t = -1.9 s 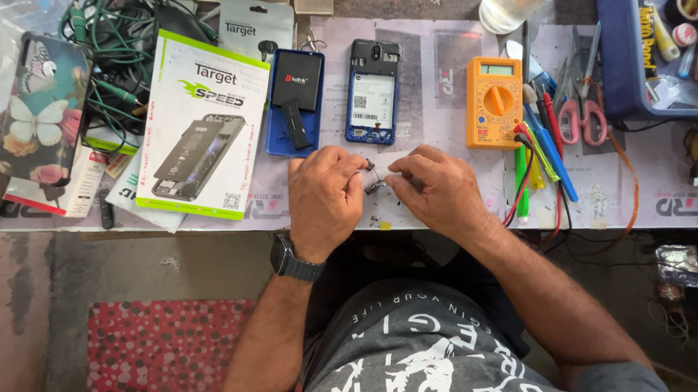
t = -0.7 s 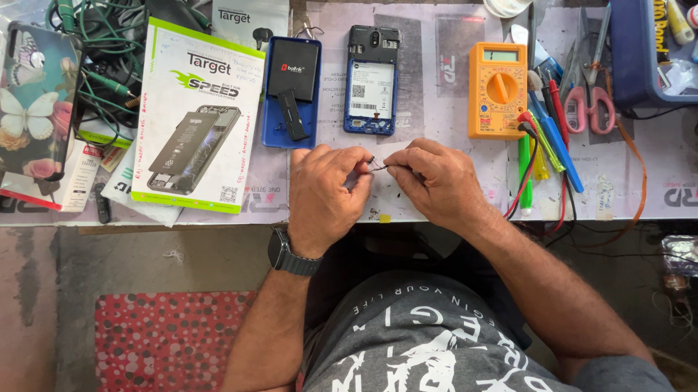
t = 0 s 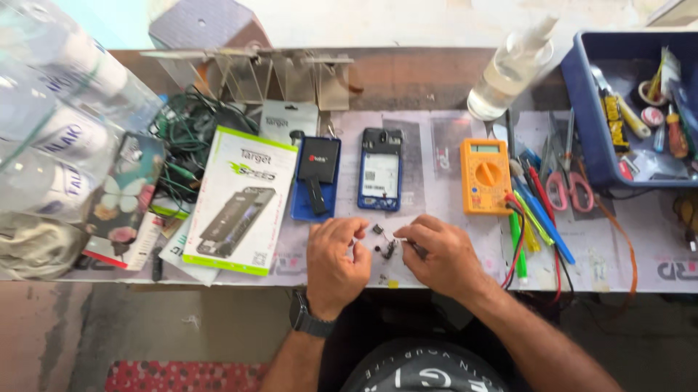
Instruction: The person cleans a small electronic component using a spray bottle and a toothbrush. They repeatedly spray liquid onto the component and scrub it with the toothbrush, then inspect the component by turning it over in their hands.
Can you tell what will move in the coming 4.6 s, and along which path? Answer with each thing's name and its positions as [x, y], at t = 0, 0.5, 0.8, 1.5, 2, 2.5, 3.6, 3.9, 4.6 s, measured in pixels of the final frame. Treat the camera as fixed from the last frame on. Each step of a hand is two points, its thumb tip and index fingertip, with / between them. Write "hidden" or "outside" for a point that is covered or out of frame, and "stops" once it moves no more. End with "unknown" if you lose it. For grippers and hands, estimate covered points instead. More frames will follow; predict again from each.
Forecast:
left hand: [357, 244]/[364, 224] [370, 238]/[362, 243] [371, 233]/[354, 251] [367, 225]/[351, 247] stops
right hand: [404, 245]/[398, 237] [406, 241]/[406, 234] [407, 240]/[409, 235] [481, 244]/[486, 237] [428, 236]/[426, 219] [427, 225]/[428, 220] [427, 272]/[465, 277] [416, 239]/[447, 261] [430, 230]/[465, 239]

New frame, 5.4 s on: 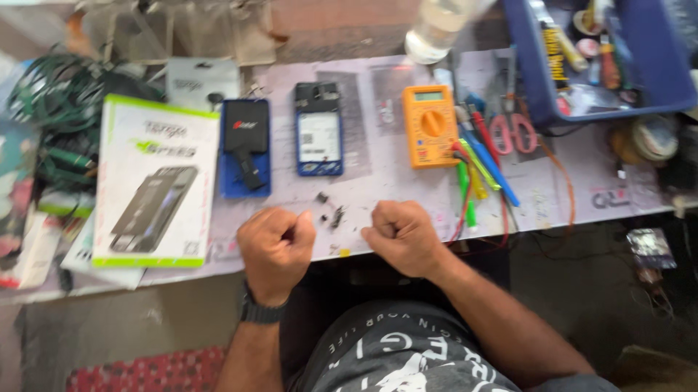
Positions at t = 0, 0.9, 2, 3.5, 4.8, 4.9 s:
blue smartphone with back cover removed: [318, 128] [318, 128] [318, 128] [329, 140] [337, 130] [336, 127]
left hand: [307, 212]/[290, 236] [307, 210]/[289, 234] [304, 212]/[288, 236] [311, 199]/[300, 199] [322, 128]/[306, 120] [326, 128]/[310, 122]
right hand: [365, 232]/[397, 234] [363, 231]/[396, 234] [389, 187]/[382, 132] [346, 142]/[348, 123] [357, 131]/[361, 100] [357, 131]/[363, 100]

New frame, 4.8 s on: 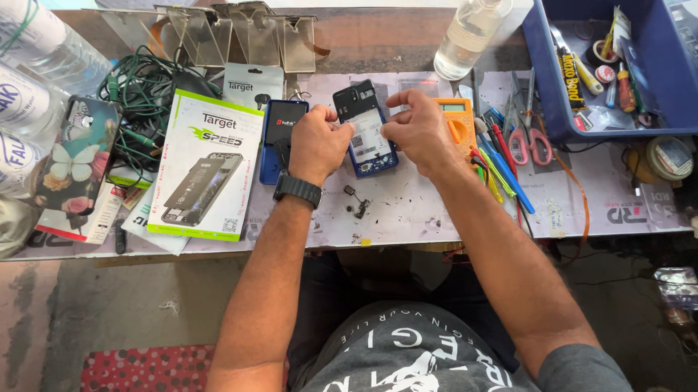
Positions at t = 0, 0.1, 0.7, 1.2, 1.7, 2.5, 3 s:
small circuit board with wired parts: [359, 205] [359, 205] [359, 205] [359, 207] [361, 214] [383, 200] [374, 169]
left hand: [351, 126]/[337, 120] [355, 126]/[341, 121] [356, 130]/[351, 118] [358, 133]/[353, 120] [360, 132]/[355, 120] [360, 134]/[361, 122] [367, 141]/[360, 123]
right hand: [383, 130]/[387, 104] [382, 130]/[389, 104] [390, 189]/[393, 179] [357, 222]/[368, 204] [365, 225]/[372, 208] [386, 205]/[392, 195] [384, 168]/[388, 161]

